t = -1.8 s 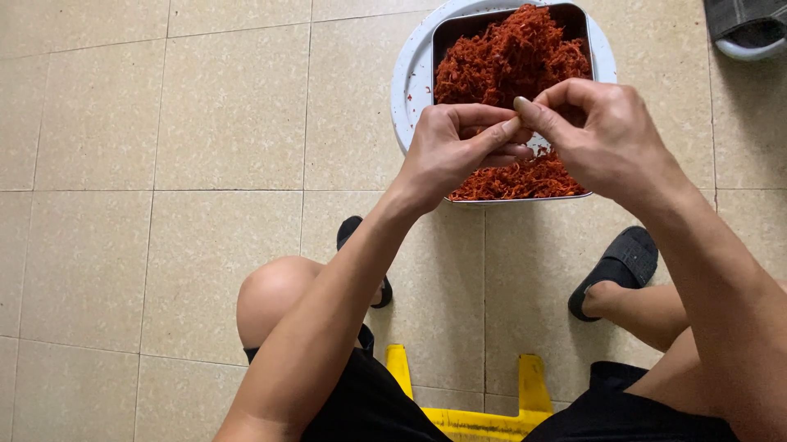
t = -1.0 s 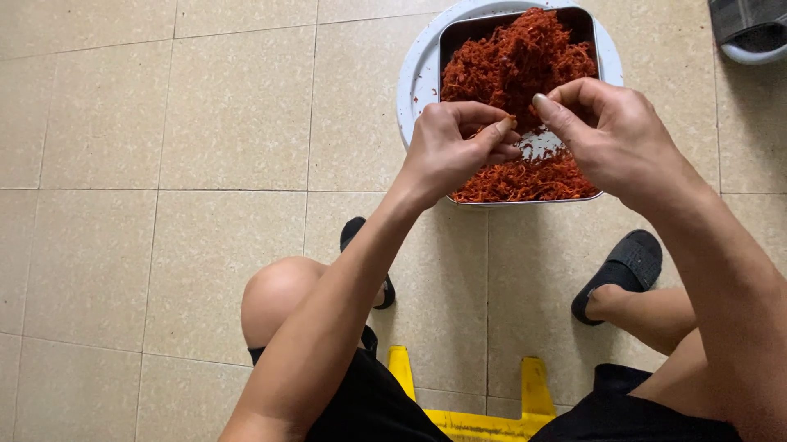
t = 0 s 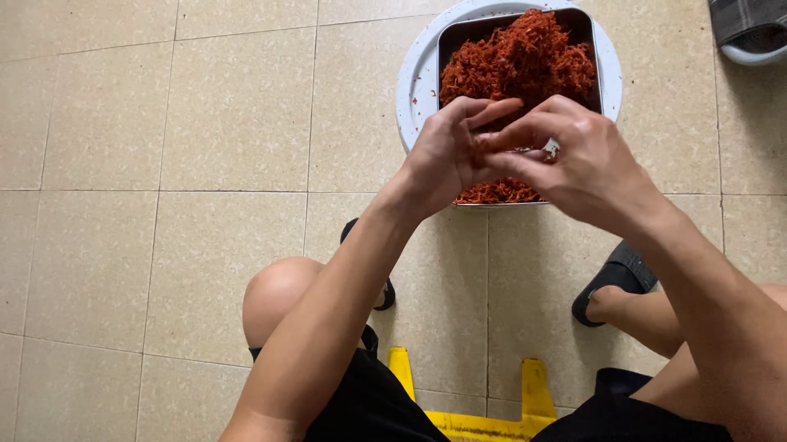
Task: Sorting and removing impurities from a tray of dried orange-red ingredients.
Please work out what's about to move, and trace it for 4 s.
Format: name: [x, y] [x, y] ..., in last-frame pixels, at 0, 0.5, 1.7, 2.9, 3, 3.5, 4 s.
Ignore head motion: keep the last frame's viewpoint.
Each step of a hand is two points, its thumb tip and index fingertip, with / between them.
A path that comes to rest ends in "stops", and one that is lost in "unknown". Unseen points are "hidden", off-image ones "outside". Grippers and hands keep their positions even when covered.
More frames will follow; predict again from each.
small bunch of orange-red dried shreds: [481, 146] [501, 127] [496, 122] [508, 122] [513, 122] [500, 118] [507, 116]
left hand: [478, 104]/[518, 106] [493, 117]/[518, 113] [480, 121]/[496, 107] [493, 126]/[502, 102] [495, 127]/[504, 103] [489, 114]/[496, 106] [497, 116]/[514, 106]
right hand: [494, 170]/[500, 144] [513, 138]/[518, 128] [554, 92]/[551, 96] [546, 109]/[545, 118] [537, 129]/[539, 112] [528, 145]/[529, 124] [518, 117]/[516, 125]

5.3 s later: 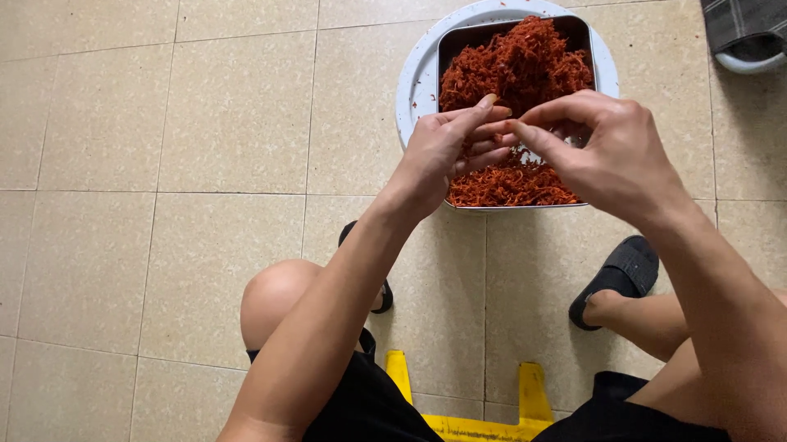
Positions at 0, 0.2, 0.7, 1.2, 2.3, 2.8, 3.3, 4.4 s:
small bunch of orange-red dried shreds: [499, 136] [497, 140] [505, 133] [516, 130] [515, 122] [510, 129] [512, 138] [520, 128]
left hand: [485, 99]/[502, 113] [490, 103]/[507, 119] [492, 116]/[515, 118] [509, 137]/[521, 127] [507, 137]/[515, 125] [501, 132]/[509, 125] [510, 145]/[518, 140] [499, 128]/[513, 134]
right hand: [526, 131]/[530, 119] [506, 156]/[517, 132] [517, 143]/[527, 134] [529, 135]/[539, 127] [523, 128]/[514, 140] [529, 128]/[528, 112] [525, 135]/[531, 126] [537, 123]/[531, 122]

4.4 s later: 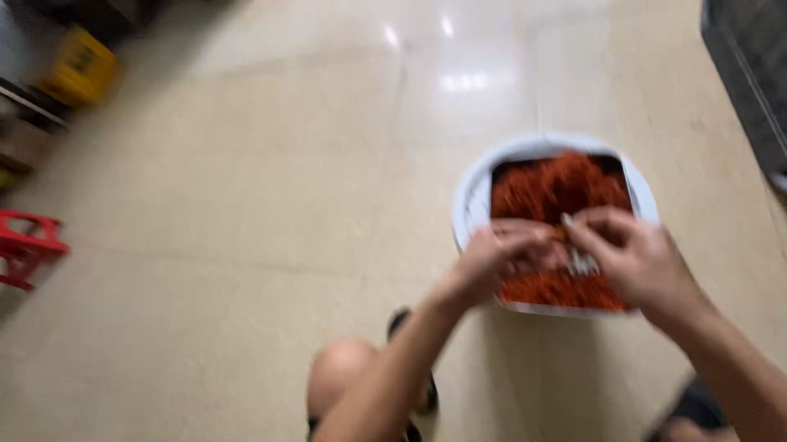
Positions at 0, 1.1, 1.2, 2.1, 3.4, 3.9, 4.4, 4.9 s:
small bunch of orange-red dried shreds: [559, 233] [543, 241] [543, 241] [571, 260] hidden hidden hidden hidden
left hand: [540, 232]/[554, 237] [542, 242]/[552, 243] [544, 242]/[552, 243] [561, 272]/[579, 266] [526, 263]/[557, 281] [525, 275]/[559, 279] [536, 271]/[564, 280] [539, 276]/[563, 280]
right hand: [574, 230]/[570, 228] [551, 238]/[551, 245] [554, 238]/[549, 242] [574, 252]/[571, 266] [590, 307]/[583, 291] [565, 295]/[577, 286] [577, 297]/[591, 290] [566, 287]/[582, 283]

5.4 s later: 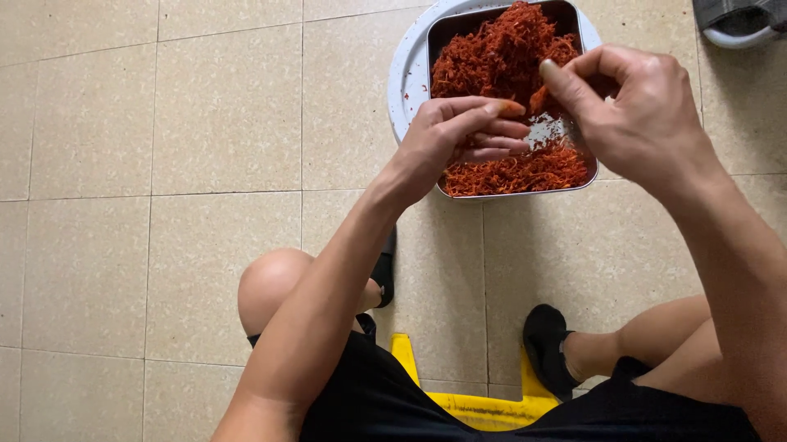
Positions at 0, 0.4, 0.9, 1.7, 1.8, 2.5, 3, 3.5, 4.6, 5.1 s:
small orange-red dried chunk: [540, 96] [524, 103] [515, 101] [515, 98] [522, 101] [514, 97] [519, 101] stops
left hand: [497, 108]/[517, 106] [505, 108]/[524, 108] [499, 104]/[515, 100] [498, 102]/[517, 99] [500, 103]/[519, 102] [496, 105]/[511, 102] [500, 107]/[518, 98] stops
right hand: [553, 73]/[558, 92] [546, 85]/[548, 104] [554, 80]/[556, 91] [556, 84]/[549, 87] [542, 89]/[547, 84] [557, 80]/[553, 96] [528, 97]/[533, 103] [533, 95]/[533, 107] [554, 81]/[547, 100] [542, 89]/[539, 113]

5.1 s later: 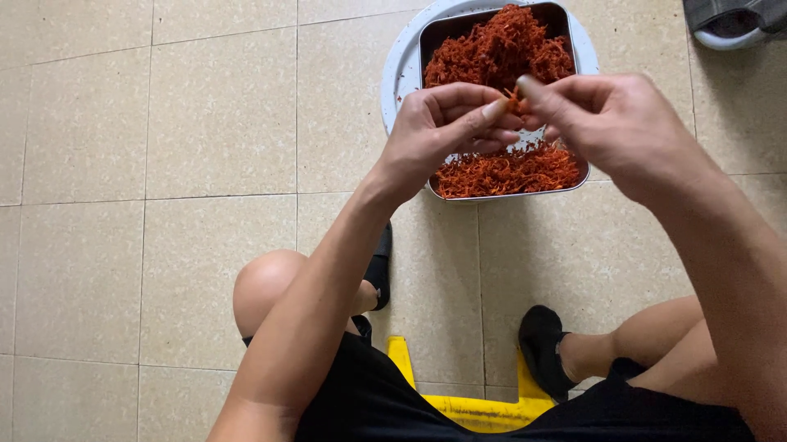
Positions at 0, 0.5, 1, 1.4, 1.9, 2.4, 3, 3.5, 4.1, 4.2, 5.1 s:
small orange-red dried chunk: [514, 101] [533, 94] [516, 103] [515, 110] [524, 105] [547, 84] [516, 101] [505, 103] [504, 95] [508, 97] [503, 91]
left hand: [489, 106]/[506, 96] [463, 80]/[474, 72] [496, 111]/[510, 99] [498, 115]/[511, 103] [499, 110]/[514, 103] [484, 98]/[497, 83] [496, 112]/[506, 100] [494, 113]/[507, 101] [485, 104]/[495, 95] [486, 105]/[498, 95] [489, 85]/[510, 89]
right hand: [535, 90]/[532, 114] [545, 97]/[541, 110] [527, 98]/[526, 110] [524, 95]/[524, 93] [528, 85]/[530, 94] [557, 63]/[547, 78] [524, 89]/[517, 100] [514, 100]/[516, 104] [533, 96]/[533, 89] [528, 103]/[523, 89] [517, 84]/[509, 99]

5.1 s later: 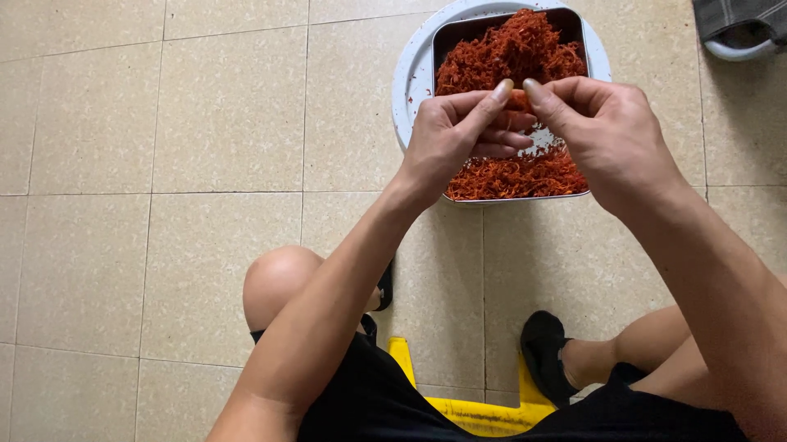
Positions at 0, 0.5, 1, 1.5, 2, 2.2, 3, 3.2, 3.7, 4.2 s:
small orange-red dried chunk: [518, 98] [523, 105] [530, 102] [519, 115] [519, 111] [517, 113] [518, 103] [518, 104] [497, 112] [505, 118]
left hand: [504, 92]/[524, 97] [512, 113]/[523, 103] [503, 111]/[512, 101] [514, 122]/[522, 114] [511, 116]/[521, 107] [513, 121]/[521, 116] [513, 114]/[524, 109] [512, 115]/[521, 110] [484, 110]/[494, 108] [465, 100]/[508, 120]
right hand: [532, 93]/[522, 107] [530, 94]/[526, 106] [549, 88]/[533, 103] [524, 107]/[528, 115] [523, 101]/[529, 108] [523, 108]/[526, 116] [526, 100]/[527, 111] [527, 99]/[526, 110] [547, 78]/[545, 83] [520, 107]/[525, 105]

